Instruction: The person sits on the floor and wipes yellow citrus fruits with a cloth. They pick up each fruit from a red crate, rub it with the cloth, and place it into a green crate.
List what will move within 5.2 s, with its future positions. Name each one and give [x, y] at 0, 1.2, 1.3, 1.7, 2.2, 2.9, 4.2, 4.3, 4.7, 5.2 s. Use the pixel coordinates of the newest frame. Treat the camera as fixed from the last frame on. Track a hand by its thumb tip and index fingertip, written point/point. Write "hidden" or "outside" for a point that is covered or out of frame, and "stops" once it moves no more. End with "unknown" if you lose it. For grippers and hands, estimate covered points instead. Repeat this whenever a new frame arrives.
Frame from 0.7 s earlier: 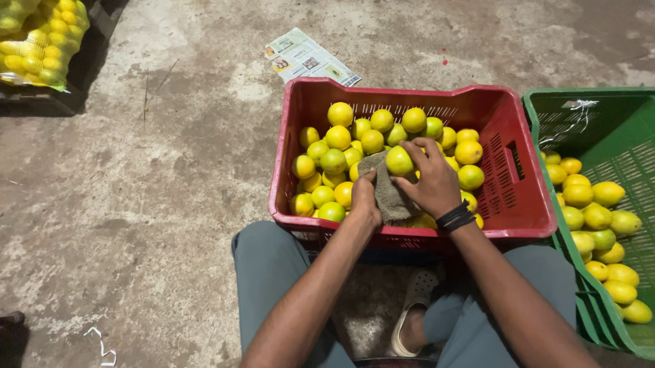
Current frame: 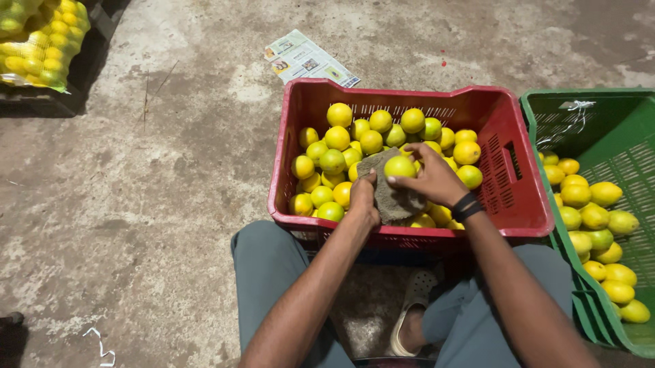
grey-brown wiping cloth: [391, 190] [390, 190] [388, 184] [392, 186] [391, 188] [398, 190] [386, 190] [382, 189] [379, 183] [375, 186]
yellow-green citrus fruit: [399, 170] [401, 180] [399, 193] [414, 155] hidden hidden hidden hidden hidden hidden
yellow citrus fruit: [412, 121] [412, 121] [412, 121] [412, 121] [412, 121] [417, 140] [393, 166] [394, 167] [387, 180] [380, 177]
right hand: [390, 182]/[404, 152] [401, 186]/[407, 162] [401, 203]/[400, 173] [403, 168]/[420, 141] [502, 122]/[476, 123] [410, 156]/[412, 128] [395, 167]/[400, 146] [385, 176]/[391, 145] [376, 188]/[384, 163] [372, 192]/[381, 158]

